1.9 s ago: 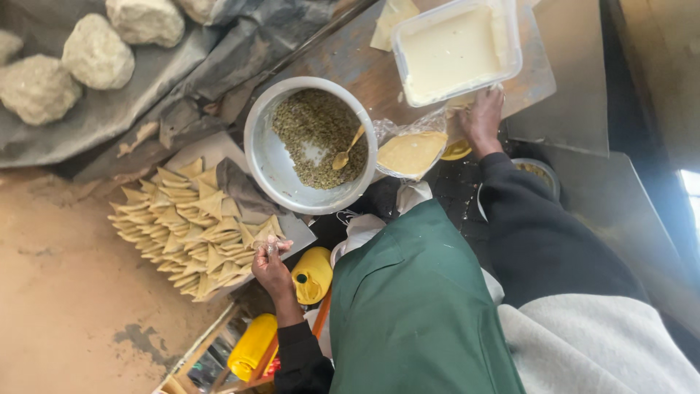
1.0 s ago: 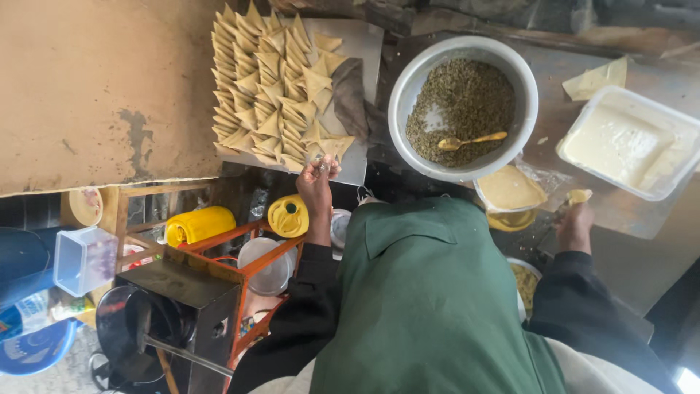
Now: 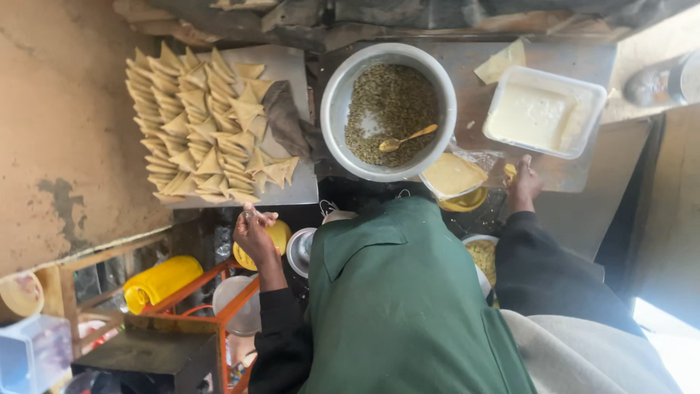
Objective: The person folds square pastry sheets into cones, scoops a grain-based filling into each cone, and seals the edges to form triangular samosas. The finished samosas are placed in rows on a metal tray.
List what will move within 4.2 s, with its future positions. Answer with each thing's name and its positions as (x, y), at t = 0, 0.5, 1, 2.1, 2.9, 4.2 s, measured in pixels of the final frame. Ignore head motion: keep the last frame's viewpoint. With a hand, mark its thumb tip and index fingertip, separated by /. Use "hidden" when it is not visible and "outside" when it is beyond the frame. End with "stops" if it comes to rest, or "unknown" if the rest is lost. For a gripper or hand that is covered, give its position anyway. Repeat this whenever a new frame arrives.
small pastry scrap: (510, 171) (479, 159) (495, 138) (477, 126) stops
golden spoon: (406, 139) (406, 139) (406, 139) (406, 139) hidden (380, 77)
left hand: (247, 207)/(260, 218) (307, 177)/(305, 175) (316, 134)/(319, 132) (290, 162)/(310, 152) (228, 225)/(239, 236) (216, 217)/(220, 217)
right hand: (528, 149)/(515, 159) (489, 164)/(490, 147) (504, 145)/(516, 138) (378, 165)/(369, 159) (398, 131)/(406, 127) (390, 94)/(390, 85)

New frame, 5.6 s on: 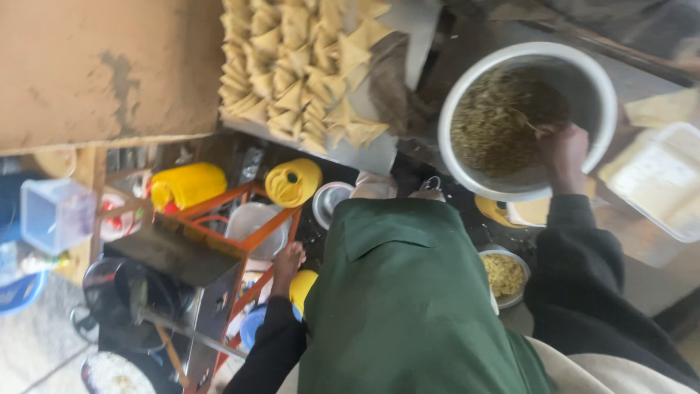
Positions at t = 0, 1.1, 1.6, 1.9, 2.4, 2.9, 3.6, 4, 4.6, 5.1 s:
golden spoon: (527, 121) (476, 114) (476, 114) (476, 114) (476, 114) (476, 114) (476, 114) (476, 114) (476, 114) hidden
triangular samosa: hidden (358, 7) outside outside outside outside stops
triangular samosa: hidden (349, 69) (370, 57) (367, 78) (243, 74) outside outside outside outside hidden
triangular samosa: hidden (355, 8) (355, 8) (355, 8) (355, 8) (355, 8) outside outside outside outside
triangular samosa: hidden hidden hidden hidden hidden (336, 52) (336, 52) (342, 43) (352, 29) (313, 20)
triangular samosa: hidden hidden (331, 10) (331, 10) (331, 10) (331, 10) (331, 10) (331, 10) (371, 40) outside
left hand: (304, 240)/(307, 239) (334, 50)/(325, 37) (346, 38)/(344, 25) (319, 63)/(313, 51) (205, 54)/(197, 52) outside (307, 28)/(305, 17) (355, 34)/(349, 15) (356, 49)/(355, 23) (307, 27)/(300, 7)
right hand: (540, 125)/(541, 122) (387, 39)/(386, 23) outside outside outside (363, 4)/outside outside outside (371, 44)/(382, 31) outside

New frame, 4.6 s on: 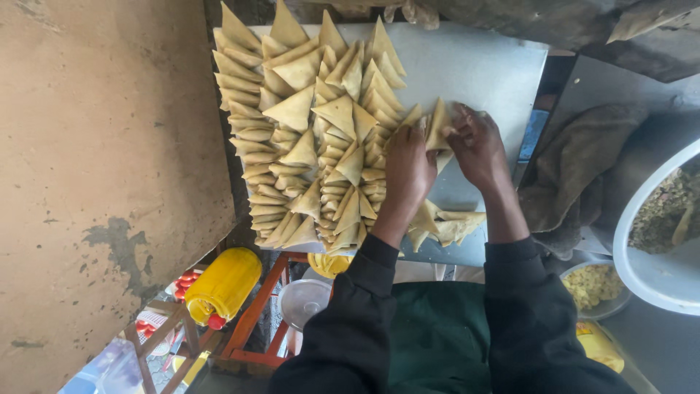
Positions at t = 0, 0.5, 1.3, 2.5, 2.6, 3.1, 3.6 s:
triangular samosa: (413, 120) (384, 153) (217, 94) (225, 91) stops
triangular samosa: (439, 124) (421, 98) (384, 123) hidden hidden hidden hidden
triangular samosa: hidden hidden hidden (400, 185) (384, 199) (215, 135) (219, 133)
triangular samosa: hidden (384, 171) (384, 171) (376, 155) (372, 156) (387, 146) (216, 170)
left hand: (430, 149)/(423, 119) (385, 174)/(366, 148) (206, 104)/(190, 97) (391, 202)/(389, 188) (378, 209)/(373, 195) (202, 140)/(186, 129) (268, 176)/(245, 151)
right hand: (446, 135)/(455, 112) (422, 109)/(421, 72) (461, 130)/(459, 112) (393, 154)/(376, 131) (398, 153)/(372, 120) (418, 147)/(404, 115) (274, 160)/(247, 148)

